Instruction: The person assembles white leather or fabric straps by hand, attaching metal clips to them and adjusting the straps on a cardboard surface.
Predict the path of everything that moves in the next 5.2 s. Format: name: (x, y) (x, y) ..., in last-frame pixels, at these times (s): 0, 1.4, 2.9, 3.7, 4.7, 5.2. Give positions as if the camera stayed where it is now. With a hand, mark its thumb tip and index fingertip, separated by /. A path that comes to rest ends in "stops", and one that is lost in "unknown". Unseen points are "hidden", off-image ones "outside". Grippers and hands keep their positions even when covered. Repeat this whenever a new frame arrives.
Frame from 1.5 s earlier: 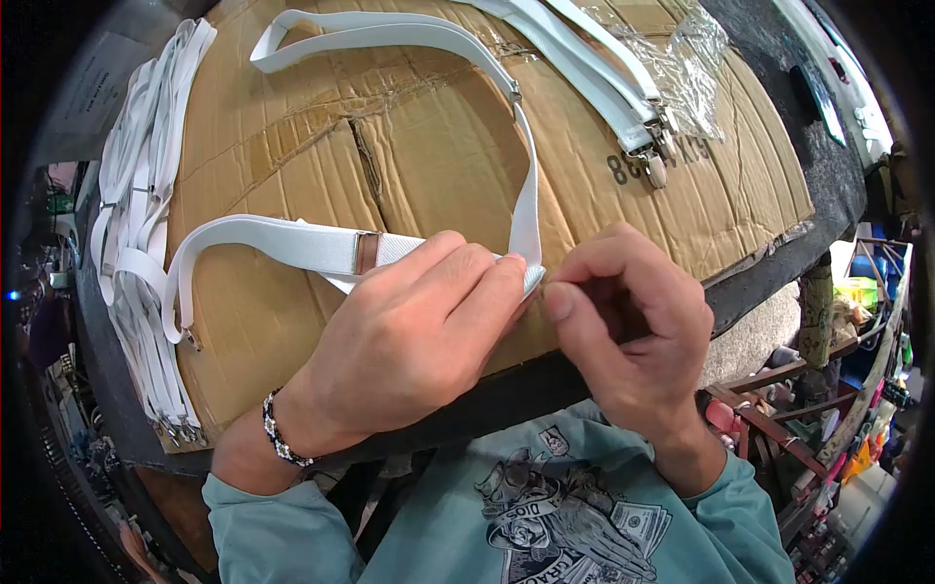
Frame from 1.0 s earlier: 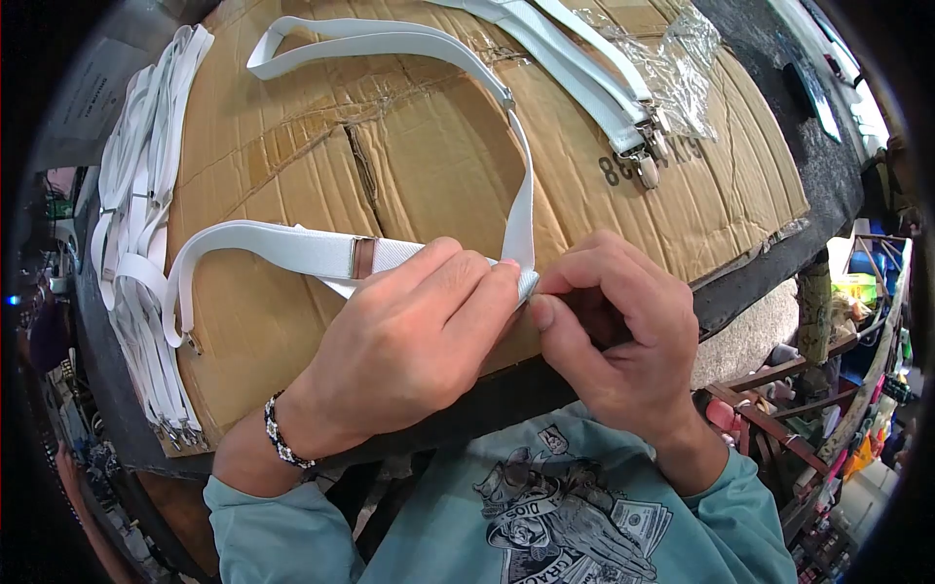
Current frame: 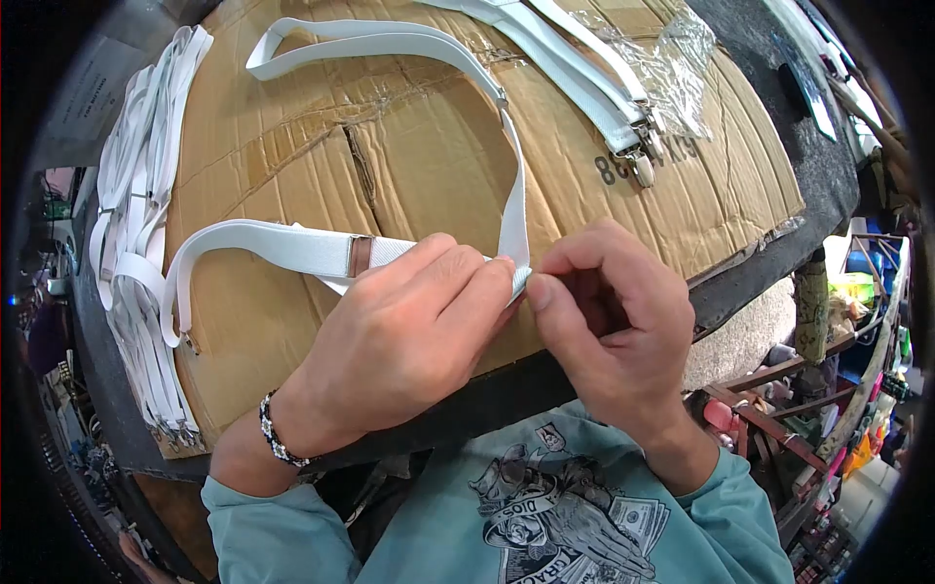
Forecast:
small brown rubber lump: hidden hidden hidden (550, 287) (557, 269) (558, 288)
left hand: (490, 306)/(505, 268) (485, 305)/(500, 271) (492, 303)/(503, 268) (495, 299)/(502, 270) (473, 314)/(506, 261) (484, 324)/(496, 279)
right hand: (540, 280)/(546, 279) (522, 301)/(526, 290) (536, 300)/(547, 288) (559, 283)/(566, 271) (558, 284)/(565, 254) (554, 299)/(566, 275)

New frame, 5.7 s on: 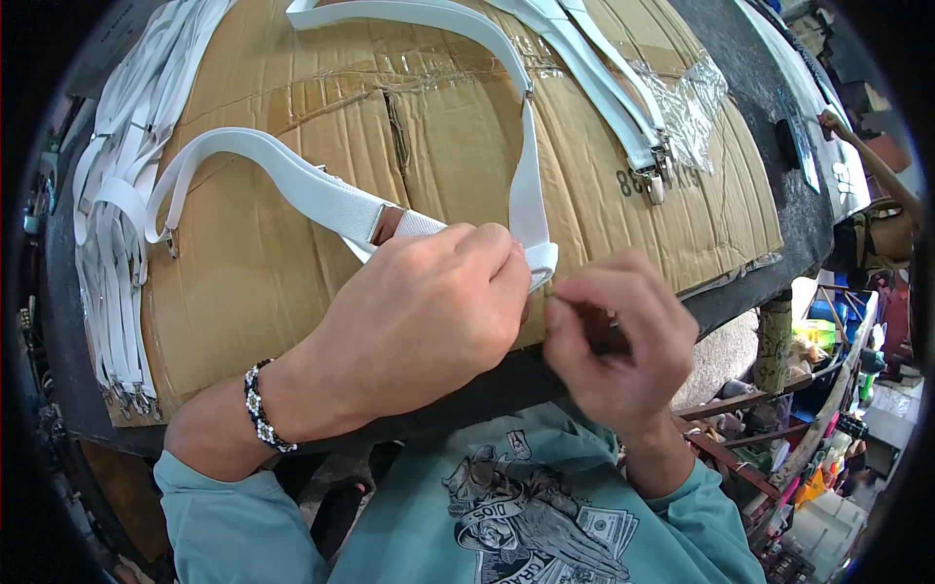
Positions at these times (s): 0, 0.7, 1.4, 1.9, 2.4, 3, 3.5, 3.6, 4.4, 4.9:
white suspenders with metal clips: (539, 261) (540, 263) (534, 224) hidden (199, 7) (478, 104) (464, 134) (461, 136) (445, 192) (476, 220)
small brown rubber lump: hidden hidden (607, 246) (703, 151) (809, 22) (708, 77) (551, 77) (552, 79) (588, 120) (522, 190)
left hand: (497, 302)/(509, 257) (490, 310)/(508, 258) (512, 266)/(548, 185) unknown
right hand: (548, 305)/(562, 288) (532, 314)/(536, 290) (616, 251)/(613, 229) (814, 186)/(797, 139) unknown

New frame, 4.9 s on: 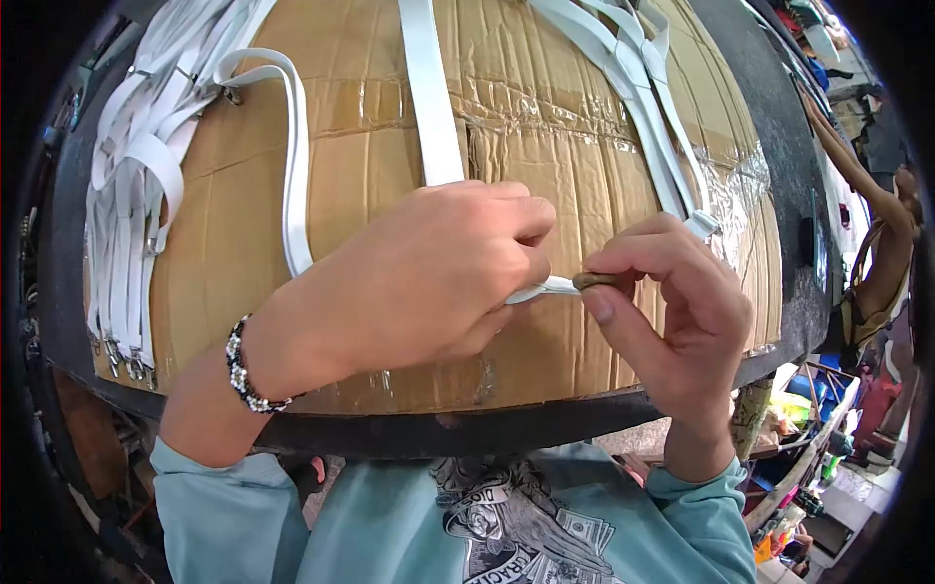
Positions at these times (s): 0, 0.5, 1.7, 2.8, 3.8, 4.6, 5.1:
white suspenders with metal clips: (538, 288) (538, 292) (535, 297) (537, 304) (522, 301) (527, 294) (526, 292)
small brown rubber lump: (593, 280) (573, 281) (553, 296) (547, 303) hidden hidden hidden
left hand: (495, 300)/(522, 275) (494, 307)/(534, 278) (494, 307)/(530, 281) (496, 308)/(522, 283) (494, 307)/(529, 283) (493, 305)/(545, 279) (492, 303)/(546, 282)
right hand: (594, 295)/(599, 262) (575, 291)/(578, 262) (567, 305)/(564, 278) (572, 310)/(561, 287) (567, 302)/(557, 280) (586, 317)/(586, 295) (584, 312)/(581, 292)

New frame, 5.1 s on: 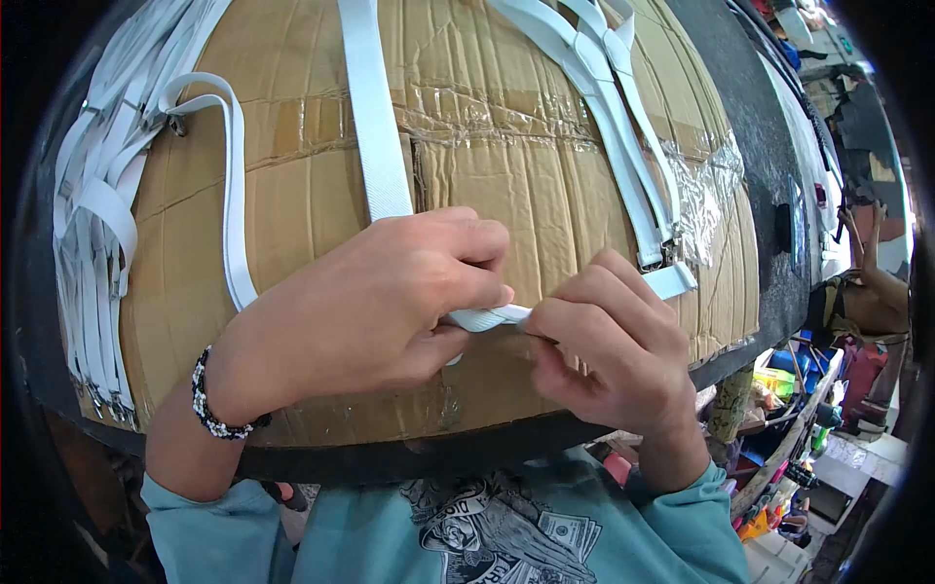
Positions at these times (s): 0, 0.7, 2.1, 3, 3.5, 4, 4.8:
white suspenders with metal clips: (482, 317) (484, 318) (480, 315) (478, 316) (476, 316) (472, 312) (536, 319)
small brown rubber lump: hidden hidden hidden hidden hidden (589, 297) (635, 343)
left hand: (448, 330)/(503, 305) (449, 335)/(491, 307) (449, 330)/(507, 303) (460, 329)/(510, 302) (457, 327)/(515, 300) (457, 330)/(513, 296) (478, 335)/(545, 307)
right hand: (546, 333)/(539, 319) (552, 340)/(551, 313) (563, 328)/(570, 309) (565, 333)/(573, 319) (540, 336)/(553, 325) (590, 307)/(604, 286) (622, 359)/(658, 320)

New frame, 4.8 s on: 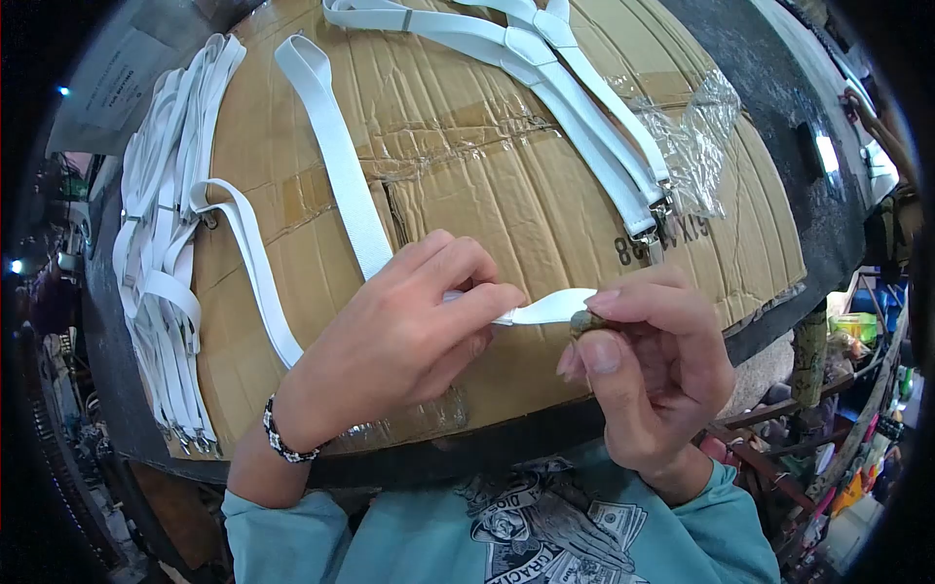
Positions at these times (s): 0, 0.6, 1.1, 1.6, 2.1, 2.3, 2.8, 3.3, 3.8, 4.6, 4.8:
white suspenders with metal clips: (514, 314) (513, 343) (502, 298) (464, 319) (502, 330) (502, 331) (511, 340) (511, 346) (509, 347) stops
small brown rubber lump: (584, 321) (566, 293) (568, 307) (570, 321) (572, 334) (505, 339) (550, 314) (535, 317) (522, 319) hidden hidden
left hand: (466, 337)/(516, 301) (464, 351)/(523, 326) (466, 315)/(515, 273) (495, 359)/(484, 312) (489, 353)/(500, 327) (482, 352)/(488, 329) (492, 362)/(490, 338) (490, 367)/(488, 342) (487, 366)/(477, 348) (477, 371)/(487, 347) (480, 371)/(488, 347)
right hand: (579, 340)/(602, 293) (569, 311)/(577, 277) (557, 344)/(570, 311) (527, 389)/(531, 368) (570, 343)/(569, 312) (525, 345)/(510, 326) (566, 315)/(545, 298) (561, 328)/(543, 312) (552, 326)/(533, 314) (536, 361)/(512, 344) (536, 372)/(511, 348)

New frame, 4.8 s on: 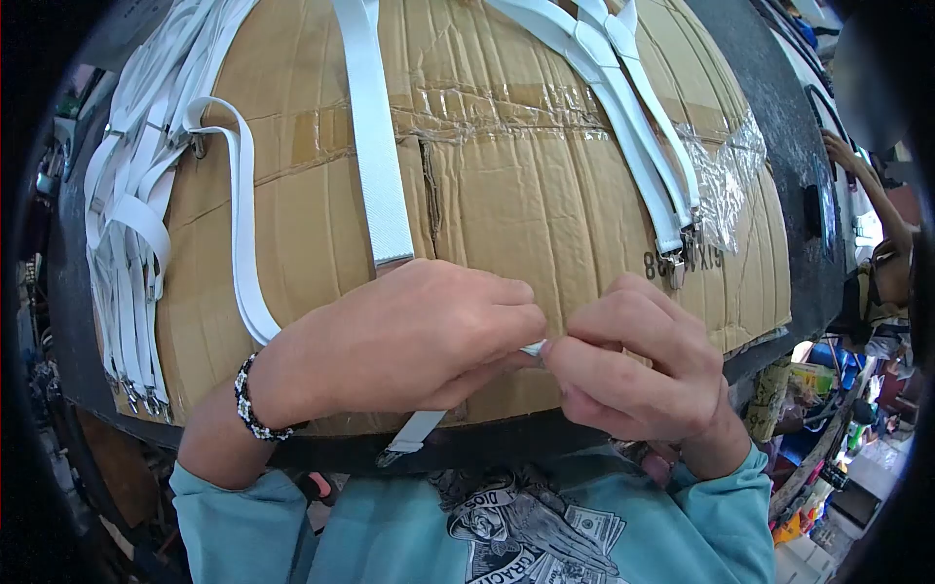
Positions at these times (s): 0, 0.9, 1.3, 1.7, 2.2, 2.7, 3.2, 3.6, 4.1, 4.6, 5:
white suspenders with metal clips: (532, 349) (536, 357) (530, 350) (540, 311) (538, 263) (560, 288) (554, 312) (542, 298) (554, 328) (568, 360) (573, 376)
small brown rubber lump: hidden hidden (611, 335) (661, 313) (615, 334) (592, 351) (584, 362) (578, 370) (636, 329) (629, 328) (614, 356)
left hand: (499, 365)/(516, 340) (508, 373)/(524, 342) (523, 376)/(537, 343) (576, 373)/(635, 311) (537, 306)/(548, 182) (566, 333)/(574, 260) (566, 358)/(581, 272) (543, 328)/(566, 262) (506, 344)/(566, 309) (516, 379)/(562, 341) (524, 388)/(574, 352)
right hand: (568, 374)/(561, 347) (581, 364)/(580, 343) (605, 341)/(609, 315) (674, 315)/(651, 302) (616, 344)/(617, 308) (591, 363)/(593, 327) (558, 372)/(558, 333) (579, 379)/(569, 344) (630, 343)/(644, 311) (615, 344)/(628, 298) (608, 362)/(603, 332)

